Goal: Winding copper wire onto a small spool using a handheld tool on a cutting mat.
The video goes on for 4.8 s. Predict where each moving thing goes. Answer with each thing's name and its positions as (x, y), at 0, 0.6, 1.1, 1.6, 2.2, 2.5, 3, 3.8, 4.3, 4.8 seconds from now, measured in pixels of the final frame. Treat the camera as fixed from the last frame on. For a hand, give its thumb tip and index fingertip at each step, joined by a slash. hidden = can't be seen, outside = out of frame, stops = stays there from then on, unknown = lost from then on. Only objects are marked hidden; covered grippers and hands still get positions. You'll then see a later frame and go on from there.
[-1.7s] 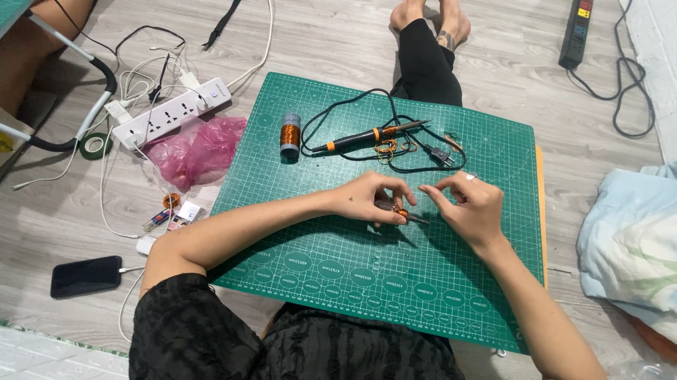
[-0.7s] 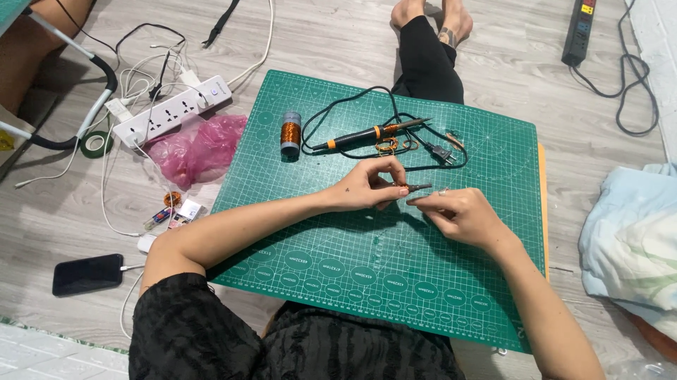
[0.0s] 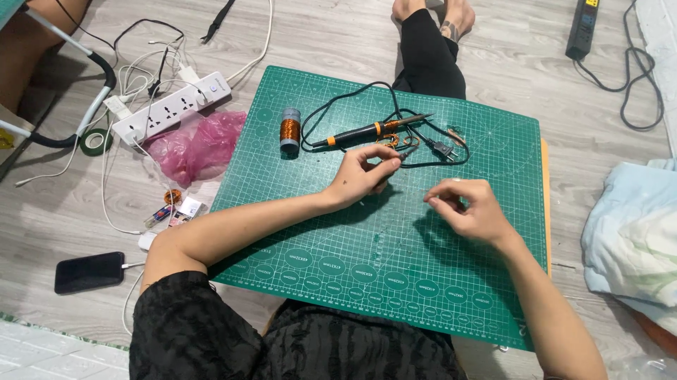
small pointed hand tool with copper wire coil: (394, 161) (380, 148) (377, 144) (376, 141) (374, 139) (366, 134) (343, 107) (393, 164) (395, 174) (406, 211)
left hand: (396, 162)/(399, 159) (385, 150)/(388, 147) (380, 146)/(383, 142) (374, 141)/(377, 138) (372, 137)/(374, 135) (363, 130)/(367, 131) (342, 97)/(345, 97) (396, 163)/(399, 160) (400, 174)/(403, 170) (414, 216)/(414, 209)
right hand: (432, 200)/(425, 200) (526, 160)/(536, 162) (524, 148)/(538, 149) (547, 146)/(547, 139) (587, 157)/(595, 155) (571, 168)/(606, 155) (556, 156)/(562, 145) (420, 189)/(425, 173) (416, 194)/(413, 188) (418, 202)/(416, 195)

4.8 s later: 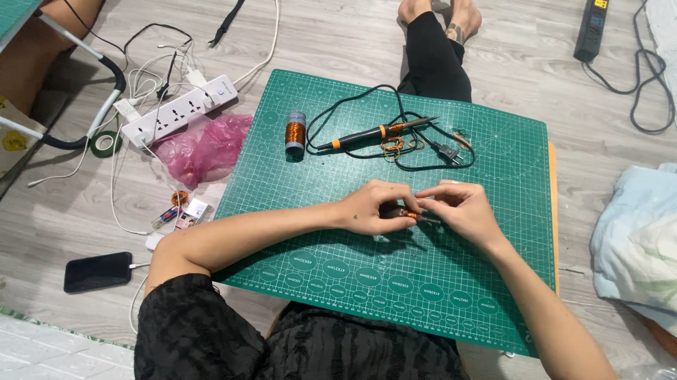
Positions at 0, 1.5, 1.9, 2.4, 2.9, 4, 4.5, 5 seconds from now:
small pointed hand tool with copper wire coil: (407, 214) (406, 196) (408, 211) (409, 211) (407, 187) (406, 221) (409, 217) (407, 185)
left hand: (415, 219)/(415, 211) (410, 199)/(413, 190) (414, 213)/(416, 204) (416, 215)/(418, 206) (411, 193)/(413, 184) (411, 225)/(413, 207) (413, 222)/(412, 212) (408, 184)/(408, 181)
right hand: (420, 204)/(418, 197) (428, 202)/(420, 201) (427, 196)/(428, 196) (429, 197)/(433, 203) (424, 198)/(420, 203) (423, 197)/(423, 197) (426, 193)/(432, 199) (429, 194)/(424, 199)

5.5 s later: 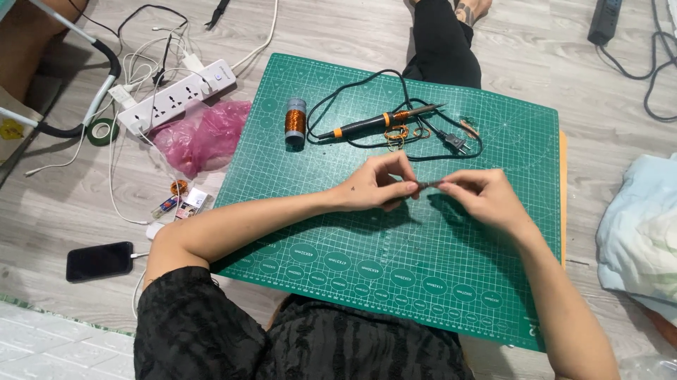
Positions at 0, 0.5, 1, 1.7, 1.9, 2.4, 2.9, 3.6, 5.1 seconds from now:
small pointed hand tool with copper wire coil: (415, 186) (417, 208) (417, 212) (417, 199) (415, 193) (408, 175) (415, 201) stops
left hand: (414, 184)/(415, 181) (416, 213)/(421, 192) (418, 216)/(424, 205) (416, 199)/(421, 192) (414, 192)/(419, 185) (408, 176)/(408, 168) (415, 210)/(417, 197) (417, 212)/(414, 201) (423, 208)/(424, 198)
right hand: (445, 189)/(437, 187) (430, 182)/(444, 190) (430, 183)/(460, 189) (462, 163)/(460, 171) (468, 166)/(462, 162) (487, 155)/(481, 154) (532, 147)/(540, 159) (510, 143)/(512, 139) (458, 201)/(432, 195)

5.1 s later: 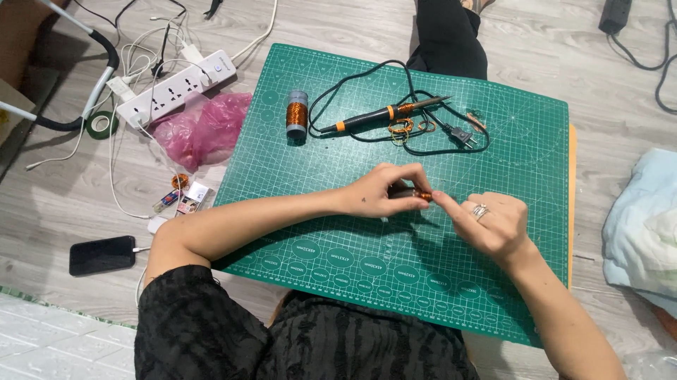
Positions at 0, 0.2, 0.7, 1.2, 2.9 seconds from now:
small pointed hand tool with copper wire coil: (422, 194) (422, 180) (423, 187) (423, 204) (419, 175)
left hand: (426, 203)/(428, 193) (422, 184)/(423, 174) (422, 188)/(424, 181) (422, 213)/(425, 186) (418, 177)/(425, 170)
right hand: (463, 196)/(435, 190) (453, 188)/(433, 188) (442, 193)/(434, 189) (435, 187)/(435, 187) (374, 297)/(363, 290)

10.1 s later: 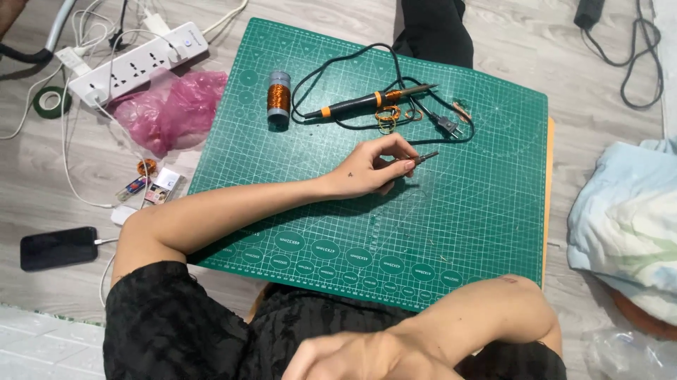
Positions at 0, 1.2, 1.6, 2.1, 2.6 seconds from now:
small pointed hand tool with copper wire coil: (410, 163) (405, 157) (407, 158) (410, 194) (407, 180)
left hand: (410, 161)/(416, 156) (408, 159)/(413, 150) (407, 159)/(411, 152) (411, 198)/(422, 168) (411, 184)/(414, 176)

